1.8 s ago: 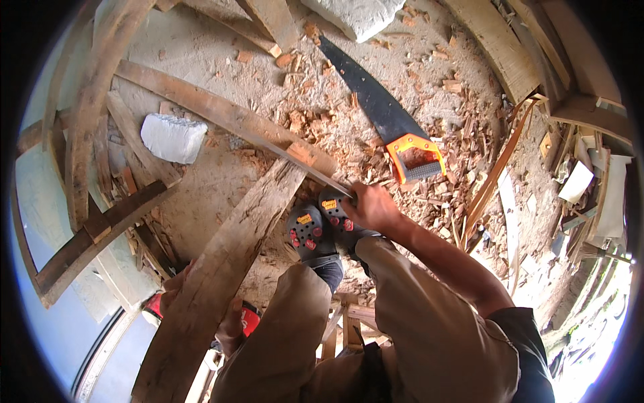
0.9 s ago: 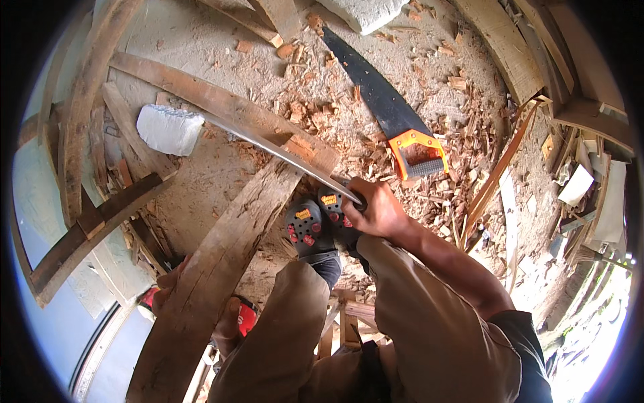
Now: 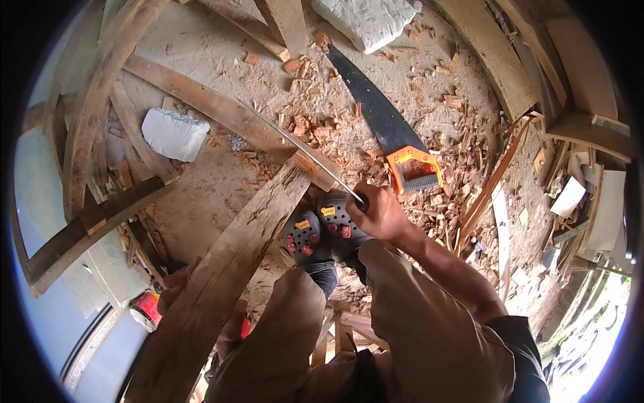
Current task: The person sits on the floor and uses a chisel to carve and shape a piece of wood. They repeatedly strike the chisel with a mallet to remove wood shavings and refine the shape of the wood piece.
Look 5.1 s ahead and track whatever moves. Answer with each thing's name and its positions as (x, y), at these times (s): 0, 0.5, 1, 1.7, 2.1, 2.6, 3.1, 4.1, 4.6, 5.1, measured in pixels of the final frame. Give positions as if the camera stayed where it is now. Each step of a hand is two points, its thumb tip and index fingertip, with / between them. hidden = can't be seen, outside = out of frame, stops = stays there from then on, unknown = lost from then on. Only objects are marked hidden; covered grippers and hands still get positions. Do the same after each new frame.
weathered wooden plank with notched ends: (213, 276) (214, 274) (216, 275) (221, 268) (220, 267) (219, 278) (228, 271) (215, 270) (203, 281) (206, 282)
long machete with wooden handle: (310, 157) (313, 174) (306, 166) (318, 182) (322, 178) (295, 173) (327, 167) (321, 181) (288, 168) (289, 167)
left hand: (221, 281)/(182, 261) (232, 298)/(200, 260) (236, 298)/(199, 261) (231, 300)/(192, 261) (230, 300)/(189, 260) (229, 299)/(185, 260) (230, 296)/(183, 258) (226, 302)/(177, 261) (232, 303)/(203, 268) (222, 291)/(201, 260)
right hand: (350, 207)/(360, 205) (348, 210)/(357, 210) (346, 210)/(355, 209) (345, 214)/(354, 211) (348, 215)/(359, 211) (350, 215)/(354, 211) (355, 208)/(363, 205) (348, 217)/(362, 215) (353, 224)/(359, 209) (348, 217)/(356, 204)

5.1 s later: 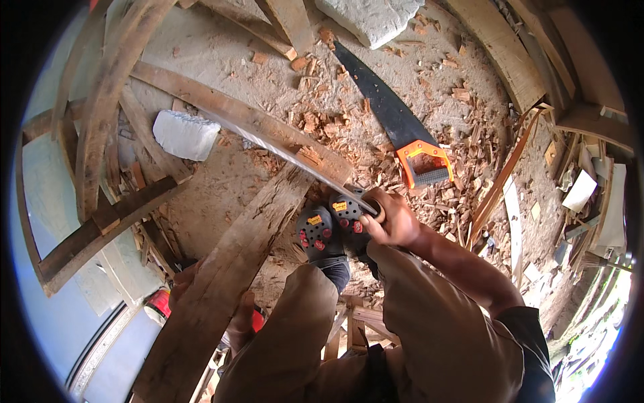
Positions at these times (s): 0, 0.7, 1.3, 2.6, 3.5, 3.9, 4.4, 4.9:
weathered wooden plank with notched ends: (218, 277) (222, 277) (224, 275) (223, 278) (216, 281) (185, 274) (222, 375) outside
long machete with wooden handle: (300, 163) (289, 172) (309, 170) (307, 176) (303, 160) (357, 150) hidden hidden
left hand: (234, 286)/(214, 256) (237, 289)/(214, 259) (238, 290)/(214, 261) (245, 291)/(218, 261) (256, 278)/(219, 253) (213, 269)/(191, 265) (182, 393)/(115, 345) outside/(138, 392)
right hand: (359, 212)/(367, 199) (354, 218)/(364, 206) (356, 213)/(369, 207) (359, 212)/(376, 208) (368, 204)/(376, 203) (386, 201)/(397, 196) (547, 253)/(490, 182) unknown

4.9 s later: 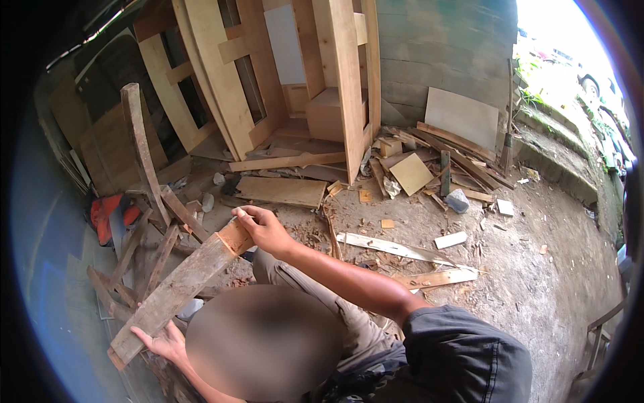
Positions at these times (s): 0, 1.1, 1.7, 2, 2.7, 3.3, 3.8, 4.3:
weathered wooden plank with notched ends: (181, 286) (191, 278) (227, 290) (219, 281) (210, 288) (193, 308) (191, 297) (197, 295)
left hand: (133, 324)/(139, 306) (187, 301)/(210, 304) (197, 279)/(199, 278) (201, 272)/(201, 279) (168, 271)/(183, 265) (146, 293)/(162, 295) (156, 295)/(161, 281) (162, 288)/(165, 286)
right hand: (237, 214)/(233, 216) (158, 233)/(158, 230) (193, 267)/(193, 256) (207, 240)/(207, 248) (237, 243)/(238, 251) (305, 301)/(309, 284) (310, 297)/(305, 285) (309, 290)/(308, 281)

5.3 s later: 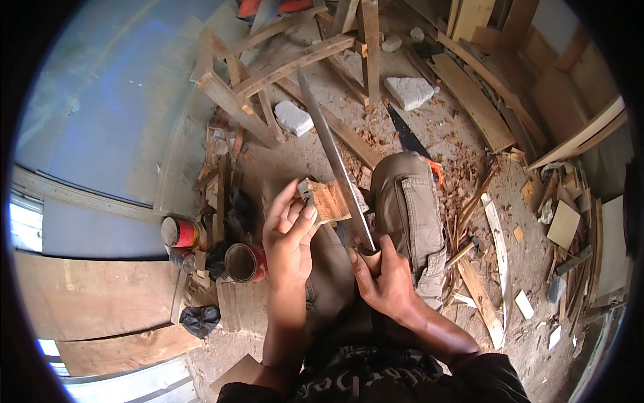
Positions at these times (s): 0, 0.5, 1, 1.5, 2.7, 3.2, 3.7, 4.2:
weathered wooden plank with notched ends: (334, 204) (339, 218) (335, 226) (343, 231) (349, 236) (349, 237) (348, 240) (343, 242)
long machete with wooden handle: (337, 166) (336, 194) (351, 173) (328, 233) (318, 223) (318, 220) (331, 226) (319, 192)
left hand: (308, 206)/(299, 179) (314, 234)/(299, 207) (315, 242)/(298, 217) (320, 248)/(304, 225) (323, 259)/(306, 234) (323, 261)/(308, 239) stops
right hand: (355, 255)/(368, 248) (365, 278)/(377, 260) (362, 294)/(376, 274) (357, 295)/(368, 274) (361, 303)/(369, 285) (364, 300)/(370, 278) (367, 297)/(376, 278) (370, 305)/(377, 283)

